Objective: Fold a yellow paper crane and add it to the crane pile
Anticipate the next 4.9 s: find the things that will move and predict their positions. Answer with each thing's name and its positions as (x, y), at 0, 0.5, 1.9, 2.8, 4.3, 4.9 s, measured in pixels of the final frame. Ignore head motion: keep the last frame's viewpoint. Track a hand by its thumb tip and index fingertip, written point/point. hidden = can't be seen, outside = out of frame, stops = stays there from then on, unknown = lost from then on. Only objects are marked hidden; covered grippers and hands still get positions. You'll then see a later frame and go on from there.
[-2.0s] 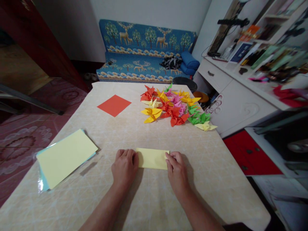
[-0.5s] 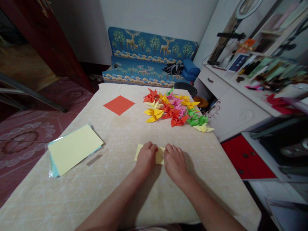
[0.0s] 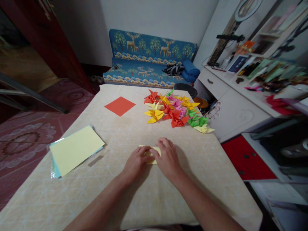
folded pale yellow paper: (153, 154) (160, 155) (155, 159) (155, 159) (135, 143) (138, 142)
left hand: (148, 160)/(157, 157) (146, 159)/(153, 159) (149, 157)/(154, 151) (158, 157)/(160, 142) (135, 138)/(142, 133) (141, 143)/(146, 137)
right hand: (153, 150)/(154, 145) (148, 144)/(154, 131) (162, 170)/(159, 171) (153, 174)/(148, 169) (151, 148)/(149, 141) (147, 148)/(144, 147)

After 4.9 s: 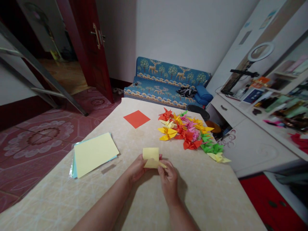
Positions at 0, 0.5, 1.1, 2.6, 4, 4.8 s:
folded pale yellow paper: (152, 158) (156, 164) (157, 164) (158, 166) stops
left hand: (155, 160)/(160, 155) (153, 154)/(162, 160) (159, 162)/(164, 162) (161, 164)/(164, 164) stops
right hand: (160, 167)/(157, 165) (163, 164)/(162, 167) (165, 163)/(165, 165) (168, 162)/(167, 165) (168, 162)/(168, 164) (167, 162)/(167, 161)

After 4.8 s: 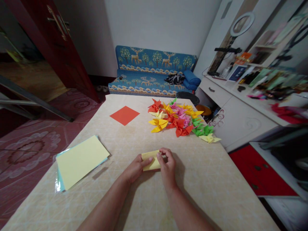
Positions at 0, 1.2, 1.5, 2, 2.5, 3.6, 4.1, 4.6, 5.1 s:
folded pale yellow paper: (151, 160) (152, 154) (152, 154) (155, 156) (152, 150) (156, 146) (154, 150) (152, 159) (149, 167)
left hand: (154, 159)/(158, 158) (151, 154)/(148, 144) (149, 152)/(147, 142) (155, 163)/(157, 162) (155, 157)/(153, 156) (152, 156)/(153, 149) (150, 154)/(148, 146) (149, 152)/(149, 155) (151, 155)/(149, 159)
right hand: (160, 154)/(160, 153) (159, 153)/(158, 155) (160, 153)/(159, 157) (166, 151)/(163, 154) (151, 156)/(153, 155) (158, 152)/(157, 155) (159, 152)/(158, 155) (157, 154)/(157, 158) (153, 158)/(158, 166)

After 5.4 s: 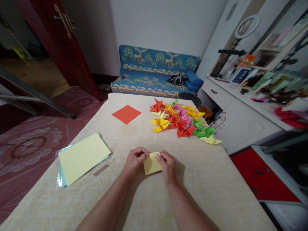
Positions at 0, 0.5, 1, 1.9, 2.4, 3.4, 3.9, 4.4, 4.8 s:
folded pale yellow paper: (153, 163) (160, 160) (156, 161) (153, 164) stops
right hand: (158, 155)/(161, 163) (166, 152)/(166, 158) unknown

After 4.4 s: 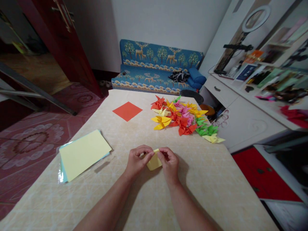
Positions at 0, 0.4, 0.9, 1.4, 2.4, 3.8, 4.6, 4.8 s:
folded pale yellow paper: (154, 160) (154, 161) (154, 163) (154, 166) (149, 159) (156, 162) (161, 156) (158, 158)
left hand: (153, 153)/(153, 156) (154, 154)/(154, 157) (155, 154)/(153, 157) (155, 154)/(154, 158) (147, 147)/(144, 151) (151, 154)/(150, 157) (149, 150)/(150, 145) (153, 156)/(157, 152)
right hand: (159, 152)/(159, 152) (159, 152)/(158, 153) (158, 153)/(159, 155) (160, 153)/(160, 154) (158, 153)/(159, 155) (161, 153)/(163, 157) (167, 149)/(168, 152) (166, 149)/(165, 153)

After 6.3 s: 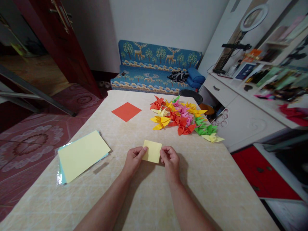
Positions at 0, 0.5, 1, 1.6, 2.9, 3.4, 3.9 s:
left hand: (148, 148)/(147, 158) (146, 147)/(148, 156) (144, 145)/(144, 147) (141, 144)/(142, 143) (142, 148)/(145, 145) (150, 159)/(155, 154) (147, 167)/(154, 160)
right hand: (161, 150)/(162, 151) (161, 155)/(158, 152) (161, 156)/(159, 157) (159, 159)/(155, 157) (162, 153)/(161, 148) (164, 160)/(162, 149) (164, 160)/(160, 162)

